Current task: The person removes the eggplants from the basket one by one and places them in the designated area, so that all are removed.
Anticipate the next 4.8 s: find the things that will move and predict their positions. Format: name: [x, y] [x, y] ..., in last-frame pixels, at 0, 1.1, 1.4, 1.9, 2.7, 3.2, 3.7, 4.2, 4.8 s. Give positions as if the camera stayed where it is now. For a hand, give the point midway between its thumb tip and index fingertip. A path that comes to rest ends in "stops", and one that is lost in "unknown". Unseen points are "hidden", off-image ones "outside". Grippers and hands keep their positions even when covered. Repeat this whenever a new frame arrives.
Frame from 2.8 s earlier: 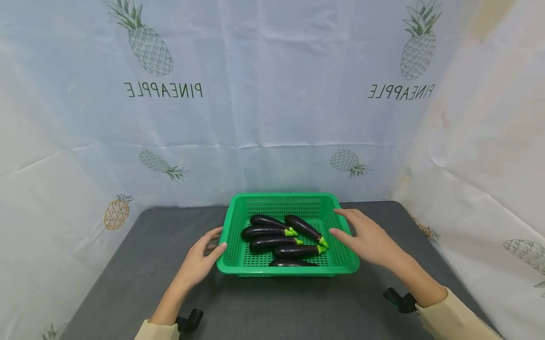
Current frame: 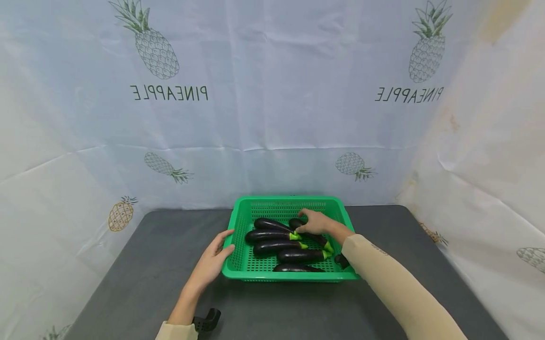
dark purple eggplant: [310, 233] [308, 219] [308, 216] [307, 219] [324, 224] [340, 223] [358, 222] [369, 222] [374, 230]
right hand: [297, 225] [296, 211] [296, 208] [294, 213] [314, 224] [331, 225] [351, 222] [364, 221] [368, 230]

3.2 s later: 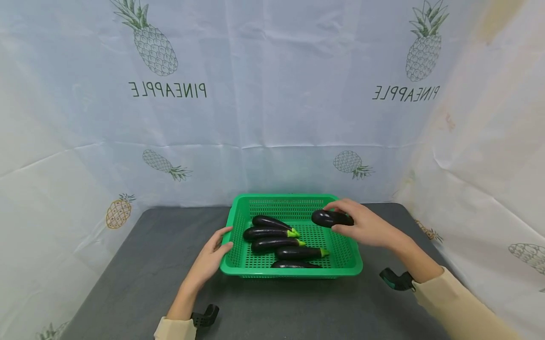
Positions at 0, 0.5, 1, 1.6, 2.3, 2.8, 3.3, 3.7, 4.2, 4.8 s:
dark purple eggplant: [337, 219] [355, 218] [366, 219] [370, 226] [369, 238] [369, 239] [372, 242] stops
right hand: [329, 222] [348, 219] [361, 219] [365, 227] [356, 238] [357, 238] [364, 230] [361, 219] [343, 216] [317, 227]

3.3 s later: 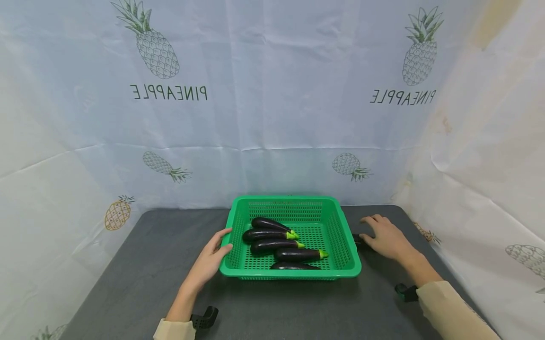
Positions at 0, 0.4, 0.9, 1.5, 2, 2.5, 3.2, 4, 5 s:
dark purple eggplant: [298, 255] [298, 255] [298, 255] [298, 255] [298, 255] [298, 255] [295, 254] [294, 254] [301, 239]
right hand: [363, 232] [360, 220] [342, 217] [315, 229] [302, 242] [292, 250] [290, 255] [286, 256] [295, 242]

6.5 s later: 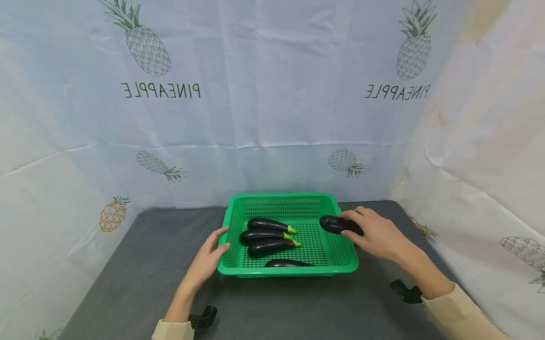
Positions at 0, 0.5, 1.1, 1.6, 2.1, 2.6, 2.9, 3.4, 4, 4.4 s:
dark purple eggplant: [346, 227] [365, 227] [374, 234] [376, 244] [373, 248] stops
right hand: [344, 229] [363, 229] [372, 238] [370, 249] [368, 254] [367, 253] [368, 252] [368, 240] [351, 225] [329, 226]

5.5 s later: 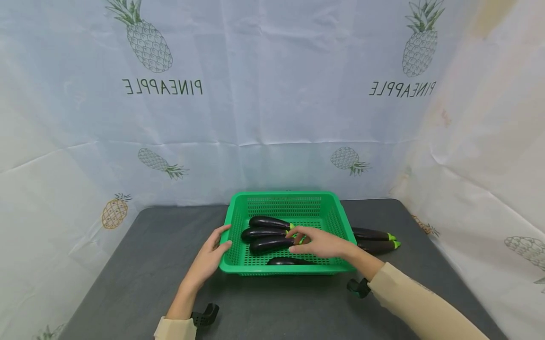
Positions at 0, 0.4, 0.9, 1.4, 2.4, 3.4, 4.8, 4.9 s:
dark purple eggplant: [290, 262] [290, 262] [290, 262] [291, 261] [292, 252] [305, 234] [363, 230] [366, 230]
right hand: [289, 246] [283, 255] [283, 261] [285, 264] [286, 250] [301, 233] [364, 230] [368, 230]

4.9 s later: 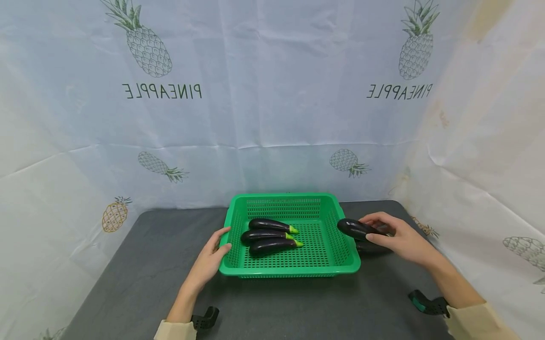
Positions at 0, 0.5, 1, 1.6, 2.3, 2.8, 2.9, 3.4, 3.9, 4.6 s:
dark purple eggplant: [364, 231] [379, 238] [382, 248] [382, 258] [380, 260] stops
right hand: [366, 231] [380, 237] [385, 248] [379, 261] [378, 266] [378, 260] [377, 259] [366, 249] [353, 240] [345, 236]

